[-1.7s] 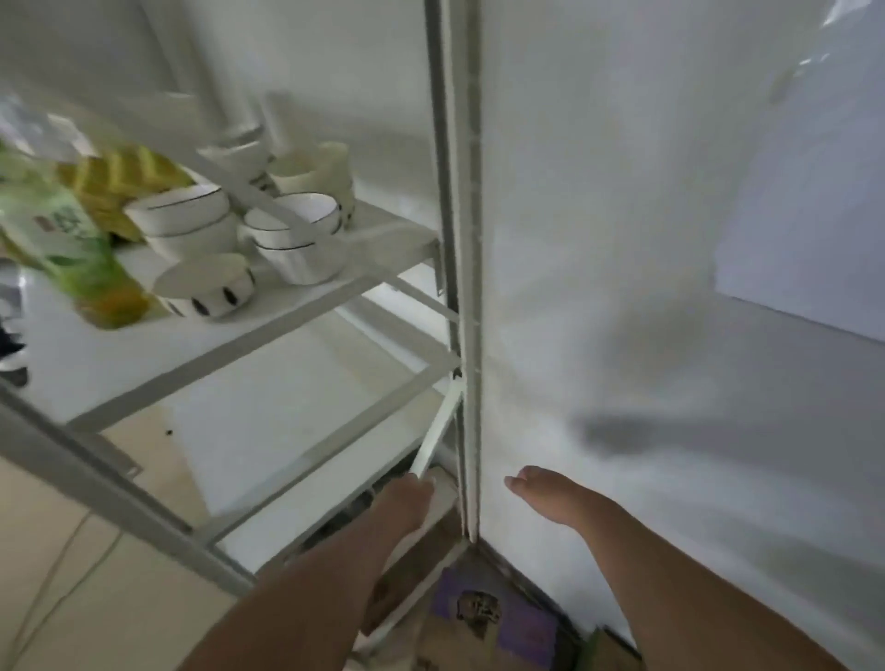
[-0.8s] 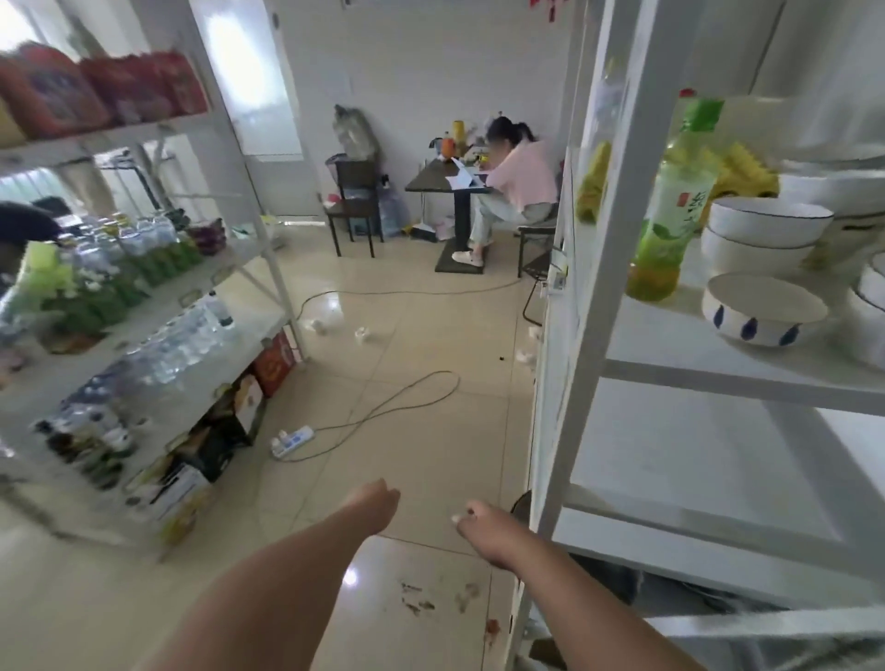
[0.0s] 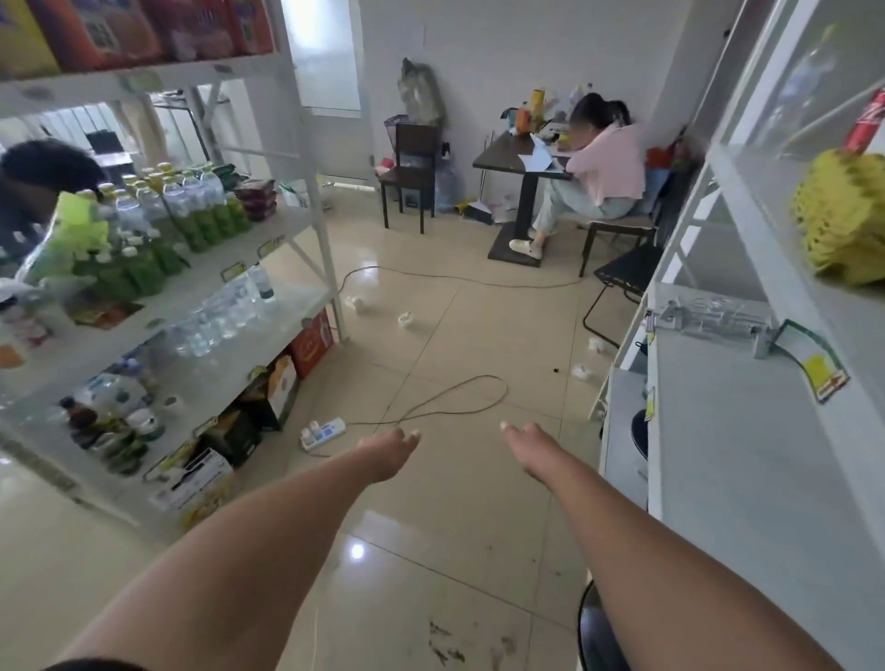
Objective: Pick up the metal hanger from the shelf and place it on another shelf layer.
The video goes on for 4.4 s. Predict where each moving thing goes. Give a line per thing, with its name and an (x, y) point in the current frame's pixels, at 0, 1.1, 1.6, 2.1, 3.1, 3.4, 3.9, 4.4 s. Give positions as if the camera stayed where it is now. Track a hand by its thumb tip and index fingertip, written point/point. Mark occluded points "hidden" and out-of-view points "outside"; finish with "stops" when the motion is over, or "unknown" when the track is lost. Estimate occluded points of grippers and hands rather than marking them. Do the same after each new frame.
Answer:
bunch of metal clip hangers: (712, 321) (712, 321) (712, 321) (712, 321) (704, 313) (701, 308) (694, 307) (705, 316)
left hand: (396, 438)/(403, 419) (486, 258)/(493, 258) (569, 251)/(572, 258) (658, 274)/(650, 280) (690, 296)/(684, 313) (685, 303)/(681, 313) (697, 288)/(682, 300) (708, 298)/(688, 307)
right hand: (504, 421)/(528, 428) (545, 262)/(553, 277) (621, 274)/(633, 288) (685, 315)/(694, 336) (692, 314)/(676, 329) (691, 300)/(680, 318) (700, 307)/(683, 317) (702, 319)/(689, 313)

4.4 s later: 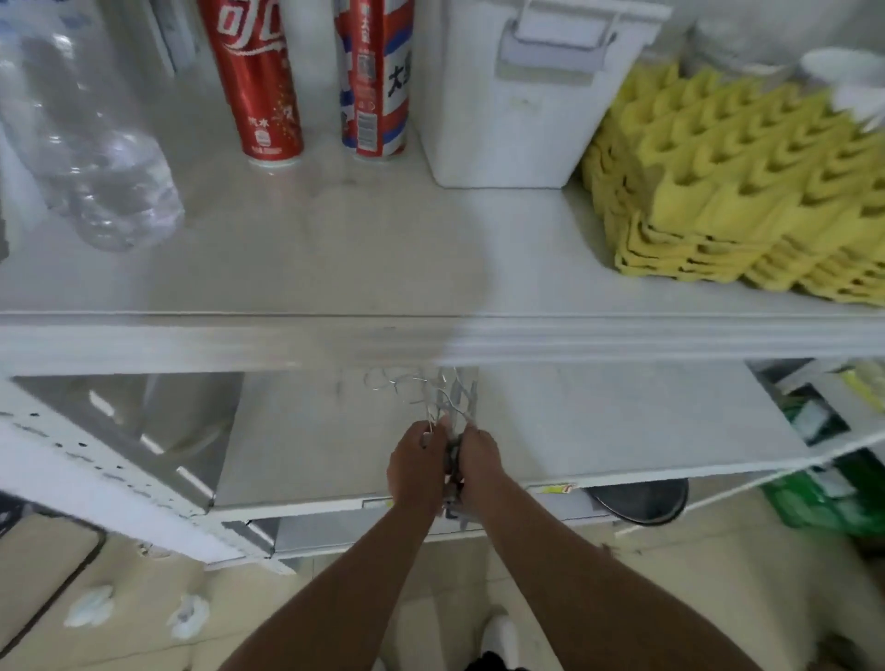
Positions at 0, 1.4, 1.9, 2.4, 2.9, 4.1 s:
bunch of metal clip hangers: (451, 422) outside outside outside outside outside
left hand: (441, 416)/(441, 446) outside outside outside outside outside
right hand: (462, 427)/(435, 444) outside outside outside outside outside

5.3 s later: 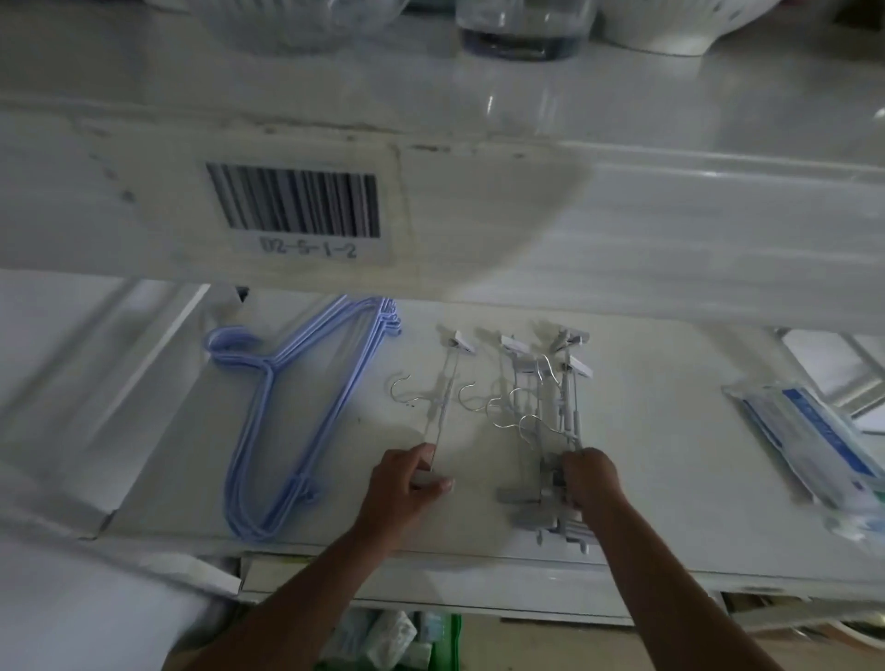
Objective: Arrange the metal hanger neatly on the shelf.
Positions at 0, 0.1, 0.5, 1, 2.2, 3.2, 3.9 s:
metal clip hanger: hidden hidden (514, 415) (498, 414) (462, 408) stops
metal clip hanger: hidden hidden hidden hidden hidden (579, 419) (612, 436)
left hand: (449, 483)/(435, 450) (441, 479)/(437, 450) (446, 493)/(445, 476) (445, 491)/(442, 471) (444, 495)/(443, 464) (444, 488)/(434, 451) (443, 485)/(434, 457)
right hand: (563, 456)/(563, 470) (576, 455)/(575, 463) (518, 500)/(517, 474) (491, 491)/(483, 478) (545, 486)/(555, 461) (584, 472)/(584, 515) (598, 488)/(595, 533)

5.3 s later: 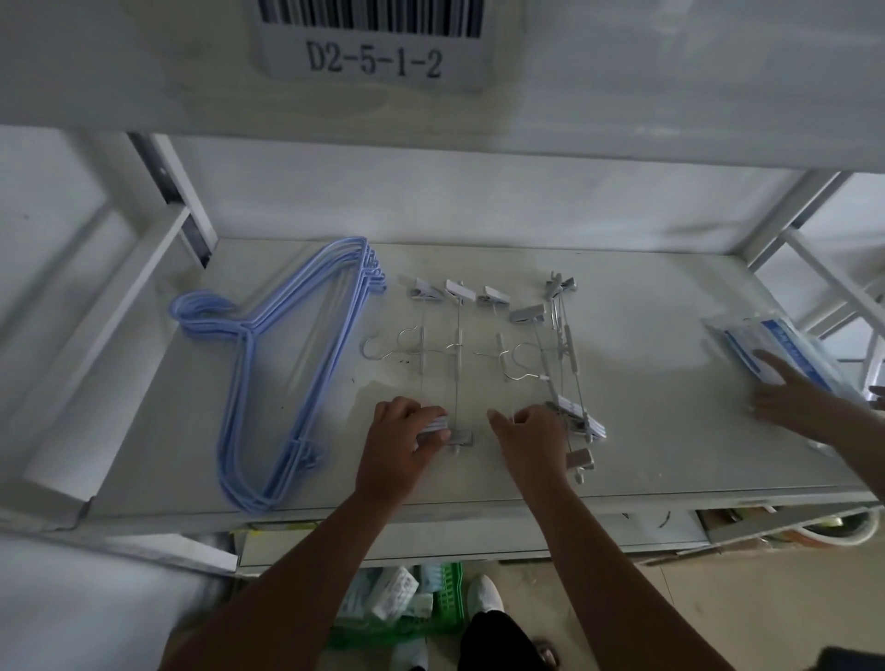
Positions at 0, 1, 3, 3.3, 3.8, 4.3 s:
metal clip hanger: hidden hidden (597, 331) (585, 327) (602, 324) (621, 321)
right hand: (490, 412)/(508, 435) (572, 433)/(590, 418) (604, 391)/(614, 401) (578, 370)/(583, 395) unknown

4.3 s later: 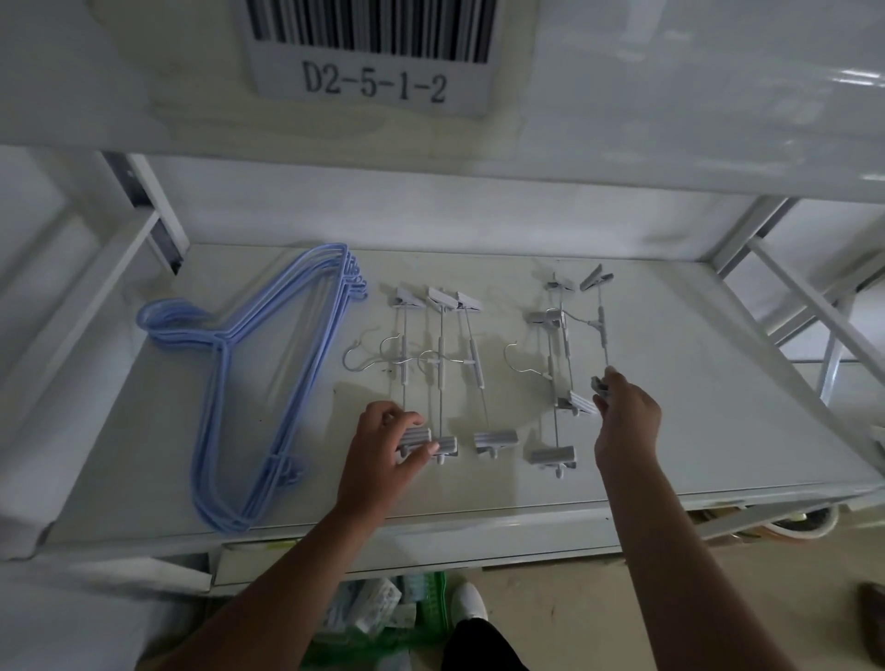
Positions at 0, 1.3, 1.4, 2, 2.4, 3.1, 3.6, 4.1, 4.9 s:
metal clip hanger: (603, 329) (536, 313) (516, 317) (566, 326) (507, 345) (518, 357) stops
metal clip hanger: (552, 378) (552, 378) (552, 378) (552, 378) (552, 378) (552, 378) (552, 378) (595, 369) (598, 365)
right hand: (608, 374)/(594, 379) (540, 388)/(532, 394) (524, 389)/(517, 397) (566, 385)/(559, 395) (530, 404)/(520, 417) (529, 421)/(521, 431) (561, 419)/(553, 422) (603, 434)/(618, 422) (617, 425)/(610, 431)

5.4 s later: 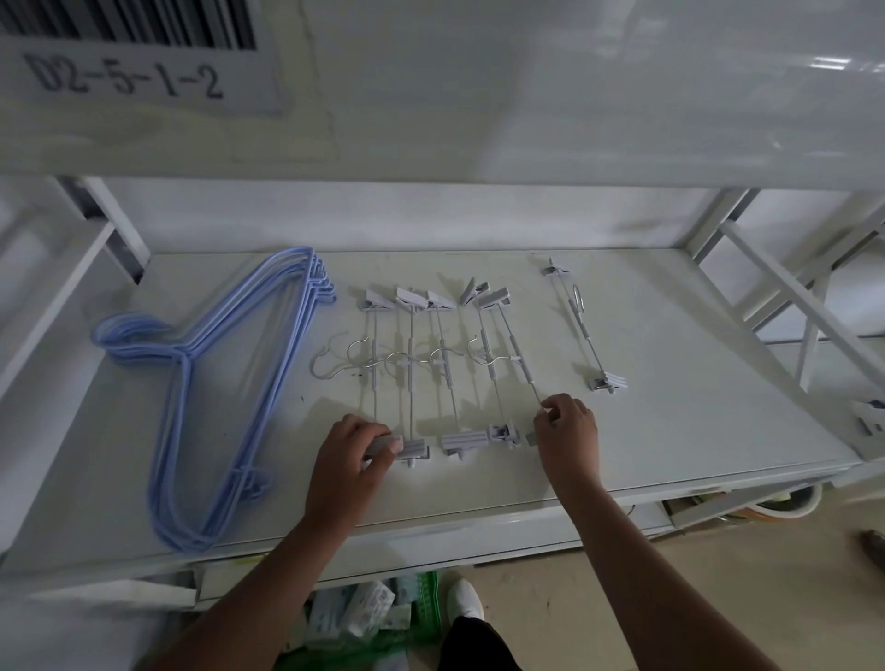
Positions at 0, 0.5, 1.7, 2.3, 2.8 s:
metal clip hanger: (581, 321) (581, 321) (576, 319) (569, 321) (565, 343)
right hand: (547, 415)/(542, 413) (541, 413)/(545, 410) (601, 367)/(602, 392) (578, 364)/(596, 389) (566, 409)/(609, 394)

